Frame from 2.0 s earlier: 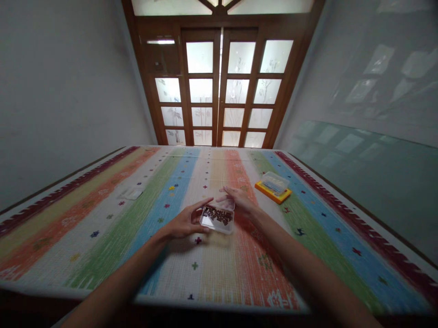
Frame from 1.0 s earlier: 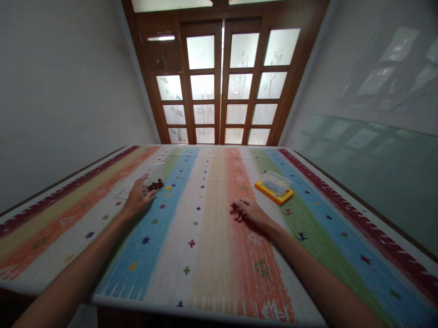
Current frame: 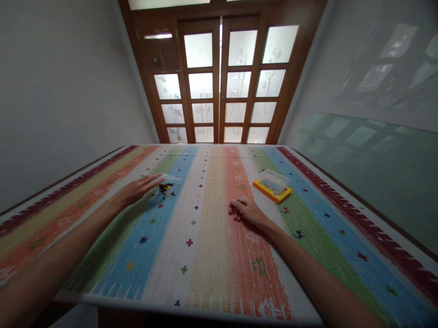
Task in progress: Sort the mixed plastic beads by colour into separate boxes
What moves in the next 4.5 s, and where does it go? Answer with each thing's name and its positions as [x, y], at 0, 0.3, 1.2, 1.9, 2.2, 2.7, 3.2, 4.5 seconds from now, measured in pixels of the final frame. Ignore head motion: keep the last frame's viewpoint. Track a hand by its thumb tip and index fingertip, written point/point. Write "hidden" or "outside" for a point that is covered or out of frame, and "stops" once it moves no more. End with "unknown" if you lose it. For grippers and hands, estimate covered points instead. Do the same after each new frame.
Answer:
clear plastic box (brown beads): [164, 179] [151, 173] [148, 177] [143, 180] stops
left hand: [151, 189]/[162, 183] [152, 176]/[147, 161] [146, 185]/[145, 186] [142, 188]/[141, 189] [141, 188]/[141, 189] [142, 188]/[143, 189] [144, 187]/[145, 188] [177, 193]/[168, 181]

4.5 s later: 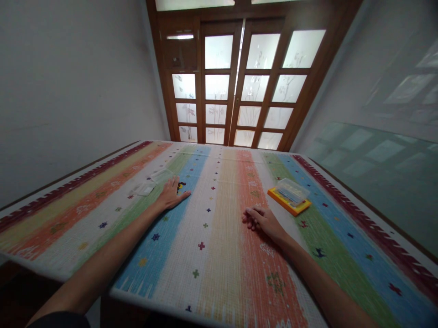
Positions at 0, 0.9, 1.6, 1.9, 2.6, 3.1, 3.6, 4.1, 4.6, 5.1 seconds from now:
clear plastic box (cream beads): [292, 188] [288, 188] [226, 225] [222, 223] [226, 222] [221, 226] [159, 183] [172, 180] [166, 173] [173, 171]
left hand: [189, 193]/[181, 180] [186, 187]/[187, 187] [223, 243]/[225, 207] [225, 240]/[224, 208] [225, 242]/[223, 203] [213, 237]/[221, 207] [159, 190]/[158, 172] [164, 190]/[172, 177] [166, 179]/[171, 167] unknown
right hand: [245, 209]/[246, 219] [283, 191]/[289, 182] [235, 236]/[227, 218] [231, 233]/[223, 220] [233, 215]/[229, 211] [239, 194]/[233, 197] [243, 203]/[237, 213] [243, 204]/[237, 217] stops

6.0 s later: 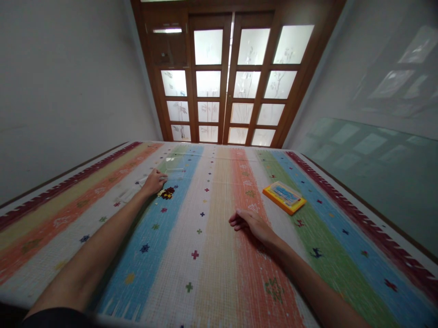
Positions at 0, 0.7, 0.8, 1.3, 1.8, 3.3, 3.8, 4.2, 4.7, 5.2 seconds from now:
clear plastic box (blue beads): [285, 193] [285, 193] [285, 193] [285, 193] [283, 193] [220, 235] [186, 208] [150, 185] [158, 186] [157, 177]
left hand: [166, 180]/[167, 179] [159, 179]/[162, 175] [162, 189]/[165, 182] [179, 192]/[180, 190] [177, 189]/[177, 186] [211, 248]/[212, 204] [180, 219]/[180, 190] [148, 196]/[147, 175] [152, 195]/[164, 184] [151, 187]/[158, 176]
right hand: [237, 209]/[232, 223] [237, 210]/[232, 223] [237, 210]/[232, 223] [258, 203]/[254, 208] [277, 197]/[280, 188] [228, 210]/[224, 209] [233, 200]/[226, 208] [232, 208]/[228, 221] stops

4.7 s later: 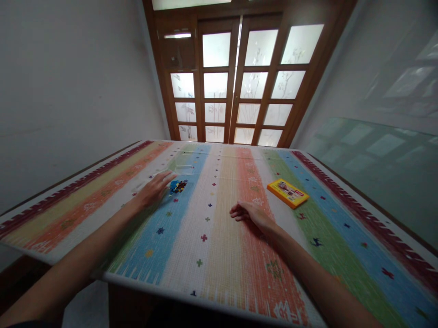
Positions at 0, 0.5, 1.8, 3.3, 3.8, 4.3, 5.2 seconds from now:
clear plastic box (blue beads): [171, 178] [171, 170] [200, 170] stops
yellow hinged box: [287, 193] [287, 193] [287, 193] [285, 193] [282, 189] [278, 195] [253, 214]
left hand: [166, 186]/[176, 177] [165, 179]/[171, 169] [197, 176]/[200, 177] [187, 186]/[189, 178] [189, 185]/[190, 185] [188, 182]/[188, 186] [224, 204]/[225, 188]
right hand: [237, 201]/[233, 212] [237, 201]/[233, 213] [237, 203]/[233, 214] [291, 193]/[289, 191] [279, 198]/[279, 191] [275, 200]/[281, 190] [266, 196]/[266, 195]

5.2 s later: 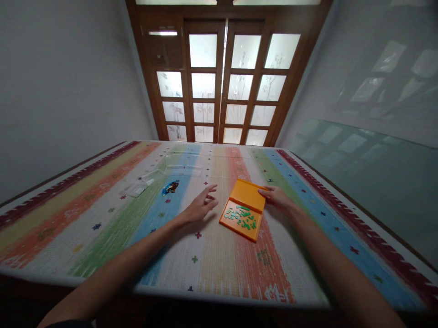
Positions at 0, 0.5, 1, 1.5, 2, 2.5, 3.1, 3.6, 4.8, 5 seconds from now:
yellow hinged box: [244, 210] [229, 217] [153, 176] [145, 172] [159, 168] [170, 169] [197, 182] [218, 203] [224, 178] [222, 176]
left hand: [217, 201]/[217, 186] [210, 215]/[216, 201] [147, 186]/[140, 174] [144, 184]/[138, 170] [153, 189]/[156, 175] [153, 193]/[162, 185] [182, 192]/[183, 175] [186, 199]/[187, 189] [178, 185]/[179, 182] [182, 186]/[180, 177]
right hand: [255, 192]/[255, 191] [232, 192]/[233, 192] [237, 198]/[241, 200] [239, 201]/[239, 197] [238, 204]/[239, 201] [237, 205]/[238, 203] [219, 211]/[217, 203] [222, 222]/[224, 229] [219, 190]/[220, 194] [217, 188]/[217, 192]

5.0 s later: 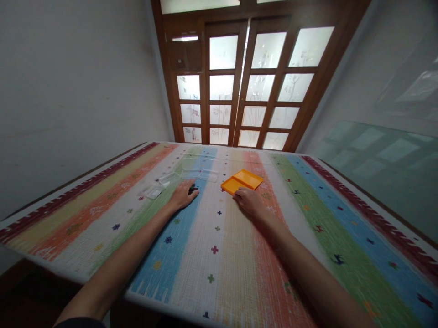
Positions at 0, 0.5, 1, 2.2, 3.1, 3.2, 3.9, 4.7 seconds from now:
left hand: [197, 191]/[196, 181] [197, 189]/[200, 190] [196, 196]/[193, 183] [195, 186]/[196, 190] [198, 192]/[201, 189] [197, 192]/[200, 190] [193, 183]/[196, 187] [222, 197]/[215, 205]
right hand: [235, 197]/[235, 201] [232, 194]/[231, 197] [231, 195]/[231, 198] [255, 204]/[249, 201] [239, 199]/[236, 198] [238, 198]/[236, 198] [240, 197]/[237, 197] [280, 204]/[270, 198]

